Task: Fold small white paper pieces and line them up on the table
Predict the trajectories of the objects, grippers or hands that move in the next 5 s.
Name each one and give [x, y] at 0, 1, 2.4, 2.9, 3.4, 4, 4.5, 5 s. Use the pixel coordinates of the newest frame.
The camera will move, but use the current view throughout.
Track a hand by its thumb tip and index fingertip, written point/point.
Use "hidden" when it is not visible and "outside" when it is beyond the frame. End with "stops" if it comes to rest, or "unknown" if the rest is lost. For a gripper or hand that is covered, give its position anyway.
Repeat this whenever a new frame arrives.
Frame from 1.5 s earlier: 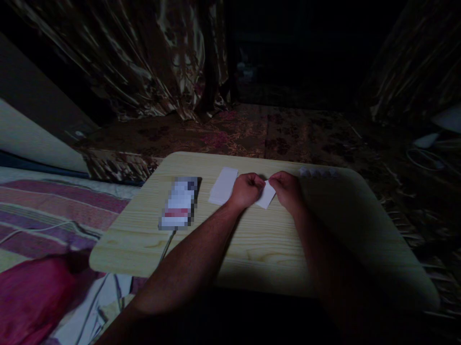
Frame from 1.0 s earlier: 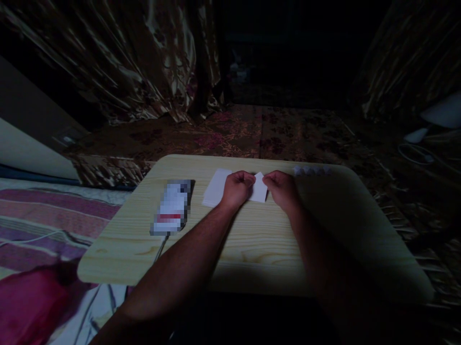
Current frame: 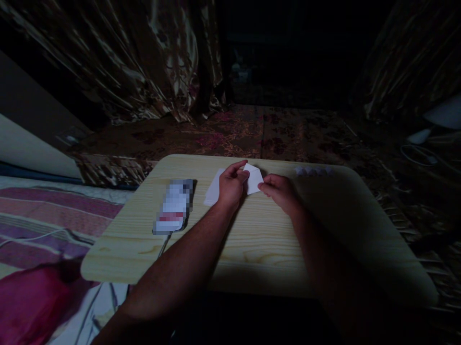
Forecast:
small folded white paper: [253, 179] [261, 184] [260, 180] [254, 188] [258, 187] [261, 188] stops
left hand: [250, 172]/[246, 162] [257, 179]/[256, 174] [254, 174]/[253, 173] [258, 180]/[258, 179] [260, 179]/[260, 178] [264, 186]/[264, 180] stops
right hand: [258, 185]/[263, 187] [266, 176]/[267, 178] [264, 181]/[264, 165] [261, 191]/[258, 189] [262, 184]/[264, 186] stops

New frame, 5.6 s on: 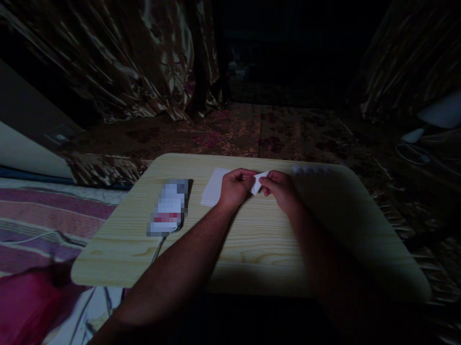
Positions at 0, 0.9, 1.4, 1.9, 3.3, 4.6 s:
right hand: [260, 179]/[263, 183] [263, 176]/[264, 183] [265, 174]/[266, 178] [267, 174]/[268, 176] [272, 171]/[272, 176] [259, 177]/[260, 183]

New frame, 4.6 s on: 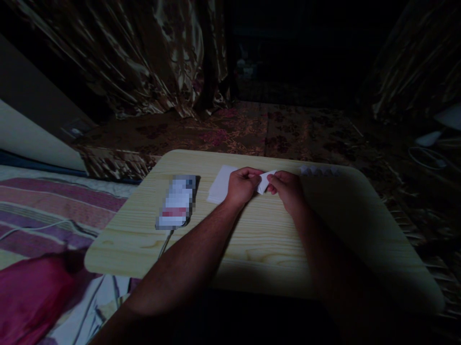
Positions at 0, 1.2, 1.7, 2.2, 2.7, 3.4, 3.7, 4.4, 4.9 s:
small folded white paper: [264, 182] [262, 177] [261, 177] [260, 175] [258, 175] [260, 174] [261, 175] [263, 180] [263, 183]
left hand: [261, 177]/[262, 174] [258, 174]/[258, 171] [257, 174]/[257, 170] [256, 173]/[255, 170] [254, 172]/[253, 168] [256, 174]/[254, 169] [257, 174]/[255, 170] [261, 176]/[261, 173] [264, 178]/[261, 174]
right hand: [267, 175]/[268, 182] [262, 182]/[263, 190] [261, 184]/[263, 191] [261, 184]/[263, 191] [261, 187]/[261, 193] [256, 185]/[262, 193] [257, 185]/[263, 194] [261, 181]/[261, 192] [266, 176]/[267, 192]

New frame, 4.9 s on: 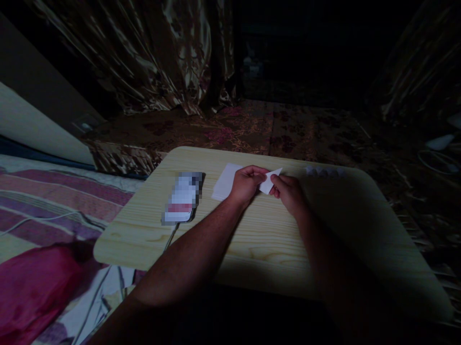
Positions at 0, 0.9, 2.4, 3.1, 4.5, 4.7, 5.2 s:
right hand: [272, 175]/[271, 191] [281, 173]/[278, 185] [273, 178]/[268, 175] [276, 181]/[272, 180] [270, 179]/[270, 173] stops

